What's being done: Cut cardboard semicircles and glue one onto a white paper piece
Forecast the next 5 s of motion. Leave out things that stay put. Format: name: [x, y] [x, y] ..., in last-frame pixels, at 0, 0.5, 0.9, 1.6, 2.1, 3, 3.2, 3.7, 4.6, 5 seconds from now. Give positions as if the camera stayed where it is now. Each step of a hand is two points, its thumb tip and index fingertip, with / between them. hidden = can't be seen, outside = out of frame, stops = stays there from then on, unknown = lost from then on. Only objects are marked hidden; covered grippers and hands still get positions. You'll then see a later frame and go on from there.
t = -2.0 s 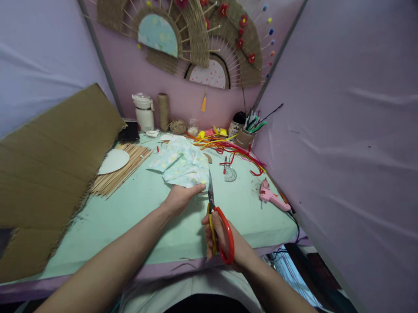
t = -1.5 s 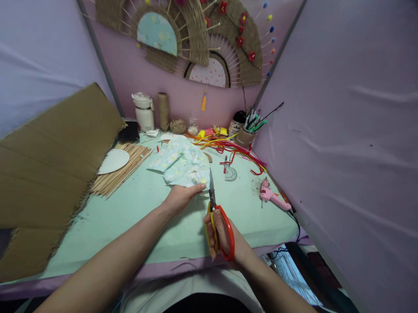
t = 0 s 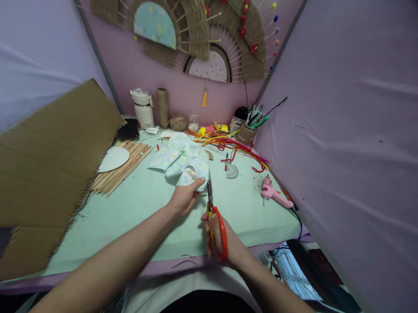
right hand: [209, 213]/[201, 220] [209, 213]/[201, 222] [213, 209]/[200, 219] [214, 206]/[203, 214] [216, 206]/[205, 216] [218, 206]/[203, 214] [214, 207]/[203, 214] [213, 207]/[204, 216] [211, 209]/[203, 217] unknown

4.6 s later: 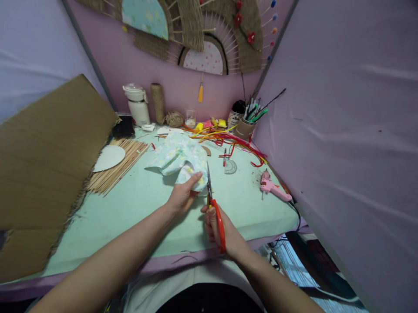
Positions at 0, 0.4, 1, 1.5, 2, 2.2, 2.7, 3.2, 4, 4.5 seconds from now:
left hand: [203, 173]/[199, 165] [205, 175]/[198, 165] [203, 175]/[198, 163] [203, 174]/[198, 163] [204, 173]/[198, 159] [205, 174]/[198, 159] [206, 176]/[200, 159] [207, 177]/[200, 159] [204, 176]/[196, 158] [208, 180]/[201, 159]

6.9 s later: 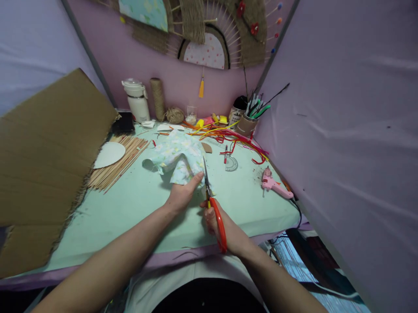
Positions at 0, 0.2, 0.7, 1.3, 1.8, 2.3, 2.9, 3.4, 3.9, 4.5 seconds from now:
red and yellow scissors: hidden [210, 199] [211, 199] [209, 201] [210, 200] [211, 200] [210, 202] [209, 204] [218, 197] [208, 210]
left hand: [202, 171]/[197, 159] [203, 172]/[197, 160] [204, 172]/[199, 159] [203, 170]/[196, 161] [204, 173]/[195, 158] [203, 173]/[196, 158] [199, 168]/[191, 154] [194, 162]/[187, 154] stops

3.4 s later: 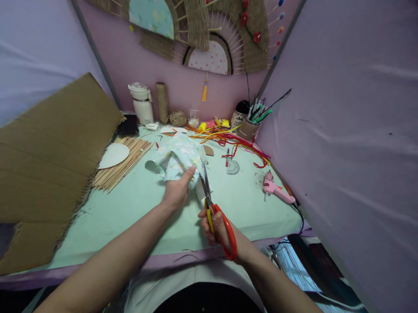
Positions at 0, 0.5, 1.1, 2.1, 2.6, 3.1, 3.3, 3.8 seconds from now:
red and yellow scissors: [211, 206] [220, 199] [210, 212] [212, 205] stops
left hand: [197, 165]/[190, 156] [199, 167]/[189, 155] [198, 165]/[189, 155] [204, 174]/[195, 160] [202, 170]/[194, 158] [202, 171]/[193, 158] [203, 171]/[194, 158] [206, 174]/[196, 158]
right hand: [216, 209]/[200, 217] [224, 196]/[209, 207] [210, 216]/[200, 225] [210, 209]/[202, 217] [207, 211]/[204, 218] [212, 209]/[201, 215] [210, 214]/[199, 216] [211, 210]/[201, 214]

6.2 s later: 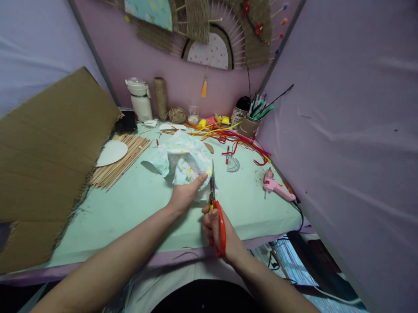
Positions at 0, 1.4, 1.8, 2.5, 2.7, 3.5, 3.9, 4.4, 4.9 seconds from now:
left hand: [207, 172]/[197, 159] [194, 169]/[189, 164] [198, 171]/[198, 167] [206, 170]/[203, 168] [207, 172]/[204, 167] stops

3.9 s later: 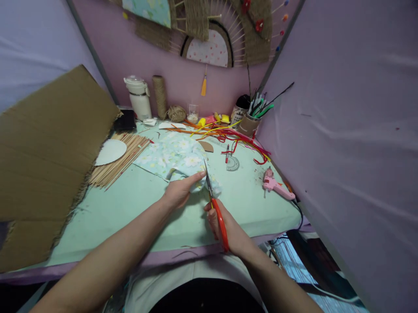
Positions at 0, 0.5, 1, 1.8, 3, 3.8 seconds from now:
left hand: [207, 171]/[203, 163] [208, 171]/[204, 166] [207, 170]/[202, 164] [208, 173]/[204, 165] [200, 165]/[195, 159] [204, 172]/[197, 165]

